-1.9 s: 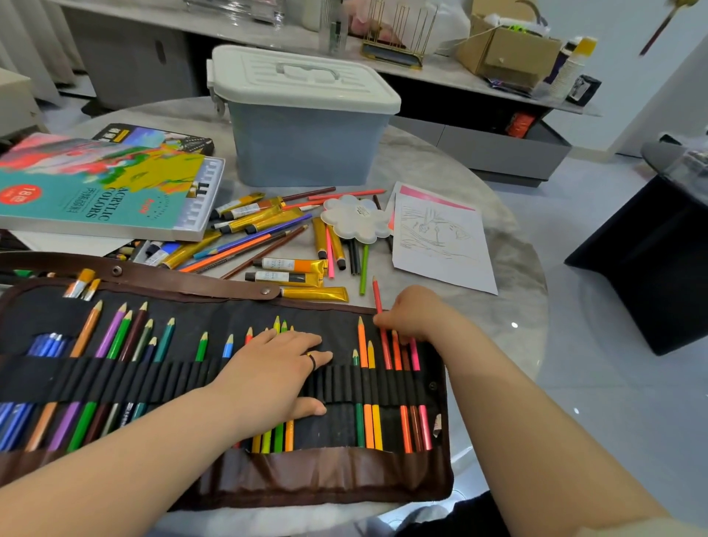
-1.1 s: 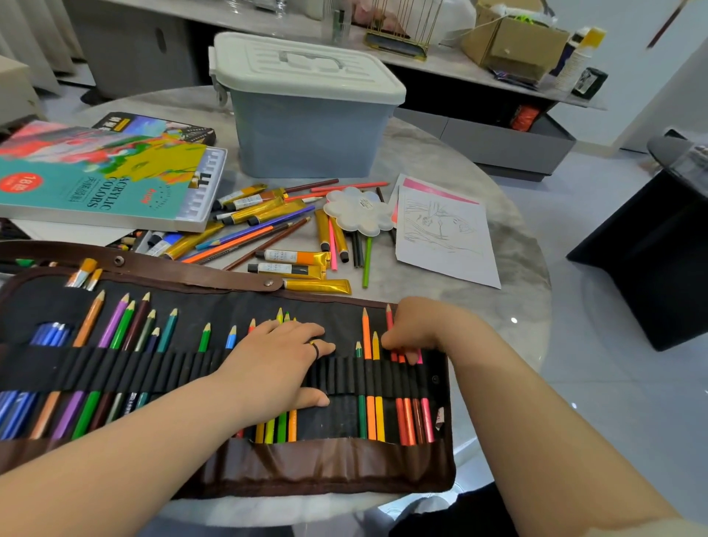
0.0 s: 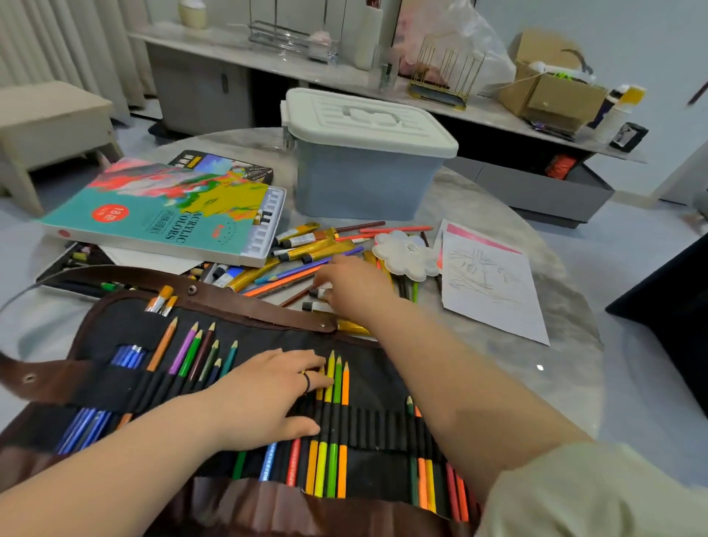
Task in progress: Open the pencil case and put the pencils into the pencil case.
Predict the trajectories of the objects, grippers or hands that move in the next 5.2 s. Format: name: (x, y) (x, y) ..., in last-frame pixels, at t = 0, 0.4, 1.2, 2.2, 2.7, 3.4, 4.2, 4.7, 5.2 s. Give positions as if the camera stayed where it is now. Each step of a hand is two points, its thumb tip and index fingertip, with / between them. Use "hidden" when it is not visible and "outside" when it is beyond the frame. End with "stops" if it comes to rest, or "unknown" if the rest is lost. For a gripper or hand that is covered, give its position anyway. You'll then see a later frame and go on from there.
reddish-brown pencil: (299, 295) (319, 285) (477, 316) (458, 330) (432, 356) (422, 381) (433, 445) (431, 455) (431, 455)
light green pencil: (415, 290) (415, 290) (415, 290) (415, 290) (415, 290) (415, 290) (415, 290) (421, 307) (435, 316)
left hand: (332, 416)/(352, 362) (320, 422)/(339, 361) (365, 436)/(384, 381) (402, 462)/(419, 379) (401, 441)/(416, 383) (401, 441)/(416, 383) (402, 440)/(413, 381) (385, 416)/(397, 367) (376, 409)/(385, 357)
right hand: (326, 286)/(310, 272) (295, 282)/(284, 274) (516, 310)/(505, 283) (436, 355)/(440, 364) (417, 390)/(438, 405) (409, 336)/(423, 350) (409, 360)/(427, 369) (419, 296)/(424, 307) (429, 311)/(439, 314)

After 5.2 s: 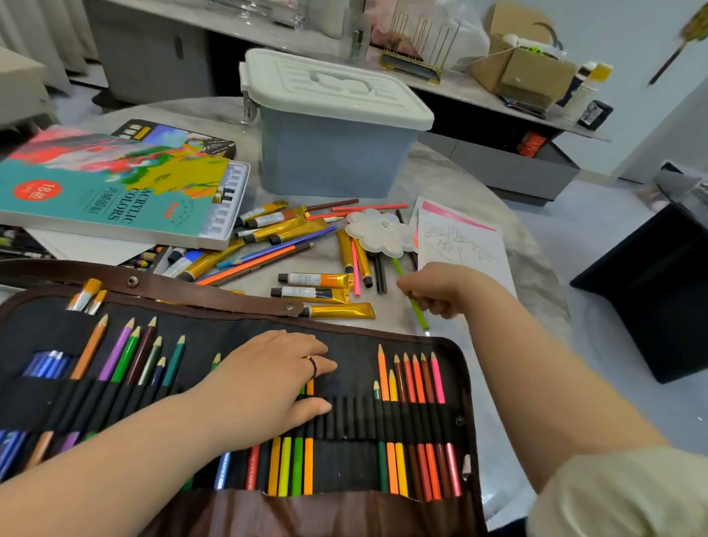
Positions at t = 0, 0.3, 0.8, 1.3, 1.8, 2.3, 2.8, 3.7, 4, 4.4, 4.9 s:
light green pencil: (410, 296) (393, 329) (377, 330) (377, 333) (373, 341) (366, 353) (369, 406) (368, 405) (369, 406) (370, 386) (366, 390)
brown roll-up pencil case: (238, 415) (238, 415) (238, 415) (238, 415) (238, 415) (229, 419) (230, 417) (231, 414) (231, 413) (232, 400) (241, 402)
left hand: (351, 395)/(359, 340) (339, 422)/(352, 360) (340, 421)/(347, 361) (342, 421)/(348, 359) (344, 423)/(349, 361) (345, 426)/(352, 362) (344, 425)/(351, 361) (343, 423)/(348, 359) (374, 385)/(364, 339) (380, 352)/(355, 301) (374, 315)/(346, 297)
right hand: (404, 290)/(415, 293) (382, 330)/(389, 339) (366, 333)/(379, 346) (370, 337)/(380, 345) (371, 355)/(388, 368) (347, 335)/(377, 348) (356, 343)/(376, 361) (361, 336)/(376, 352) (382, 523)/(399, 508) (405, 467)/(425, 484) (407, 467)/(410, 477)

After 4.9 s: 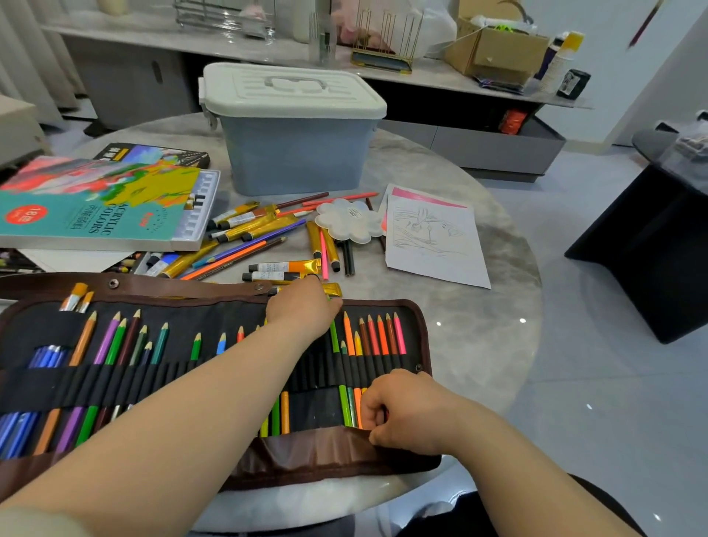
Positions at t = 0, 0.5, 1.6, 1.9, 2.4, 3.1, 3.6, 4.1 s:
light green pencil: (338, 365) (339, 367) (351, 372) stops
neon pink pencil: (323, 255) (323, 255) (318, 250) (321, 248) (336, 259) (336, 293) (320, 304) (327, 308)
left hand: (338, 295)/(314, 282) (332, 307)/(330, 296) (285, 379)/(304, 314) (283, 377)/(301, 313) (282, 380)/(302, 319) (303, 395)/(317, 330) stops
right hand: (367, 425)/(367, 431) (365, 425)/(377, 430) (319, 251)/(319, 250) (311, 252)/(319, 255) (337, 268)/(342, 275) (328, 308)/(335, 319) (327, 327)/(335, 327) (314, 278)/(327, 276)

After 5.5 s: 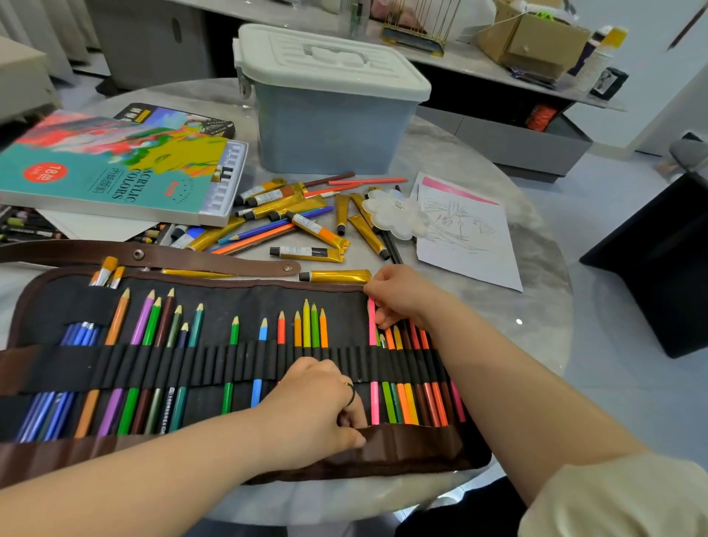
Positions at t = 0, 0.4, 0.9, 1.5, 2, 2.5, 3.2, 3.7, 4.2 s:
neon pink pencil: (373, 354) (372, 357) (372, 366) stops
dark gray pencil: (389, 247) (389, 247) (389, 247) (389, 247) (374, 246) (376, 244) (361, 291) (352, 301) (357, 315)
left hand: (382, 420)/(382, 410) (384, 427)/(386, 388) (375, 417)/(368, 324) (302, 284)/(309, 240) (297, 283)/(305, 246) (329, 346)/(343, 284) (327, 388)/(338, 311) stops
right hand: (367, 287)/(370, 294) (354, 279)/(363, 284) (360, 294)/(368, 295) (398, 243)/(398, 239) (367, 255)/(382, 253) (369, 255)/(374, 264) (358, 301)/(371, 313) (341, 310)/(361, 310) (346, 281)/(362, 284)

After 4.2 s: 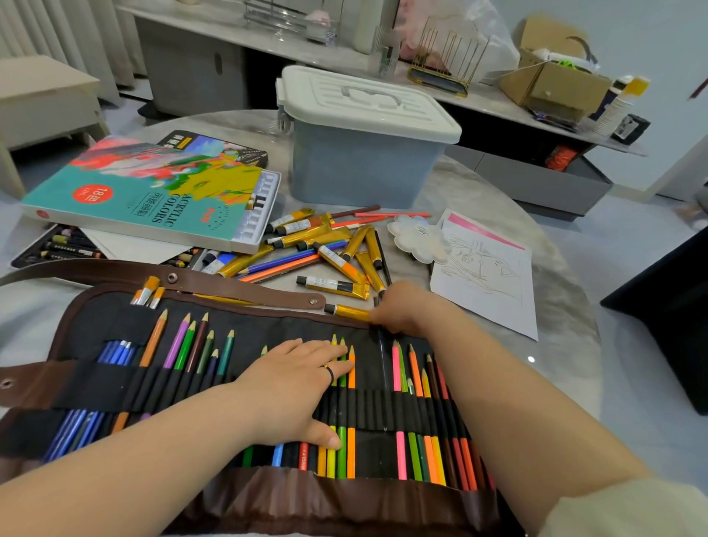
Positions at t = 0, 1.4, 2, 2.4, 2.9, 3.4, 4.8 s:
dark gray pencil: (382, 354) (384, 416) stops
dark brown pencil: hidden (436, 239) (436, 239) (436, 239) (436, 239) (437, 250) (382, 340)
white flower-shaped paint palette: (419, 238) (422, 237) (414, 231) (491, 220) (494, 266) stops
left hand: (351, 431)/(365, 343) (354, 370)/(374, 328) (362, 375)/(375, 332) (345, 368)/(373, 329) (360, 364)/(376, 325) (355, 365)/(374, 326) (351, 419)/(360, 338)
right hand: (371, 317)/(388, 323) (470, 275)/(462, 260) (402, 250)/(409, 224) (510, 229)/(516, 219) (437, 249)/(440, 249) (422, 268)/(420, 237) (366, 319)/(390, 337)

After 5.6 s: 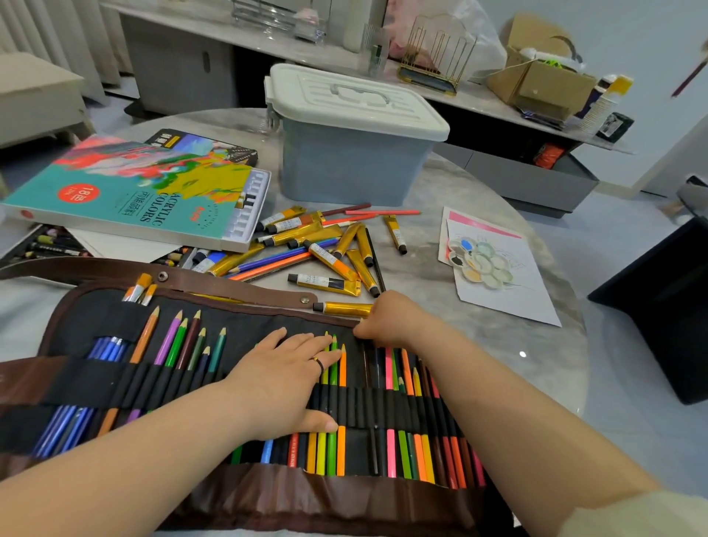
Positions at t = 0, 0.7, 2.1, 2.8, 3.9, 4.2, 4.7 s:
dark brown pencil: (371, 393) (373, 417) stops
black pencil: (375, 261) (375, 261) (370, 315) (361, 330) (362, 383) (362, 401) (361, 410)
left hand: (344, 415)/(351, 336) (349, 415)/(355, 336) (341, 400)/(348, 334) (339, 401)/(345, 336) (345, 427)/(351, 334) (335, 414)/(354, 332) (336, 410)/(354, 331)
right hand: (353, 329)/(373, 332) (359, 309)/(372, 321) (354, 341)/(377, 350) (347, 356)/(375, 362) (349, 330)/(372, 336) (349, 322)/(371, 335) (347, 325)/(364, 323)

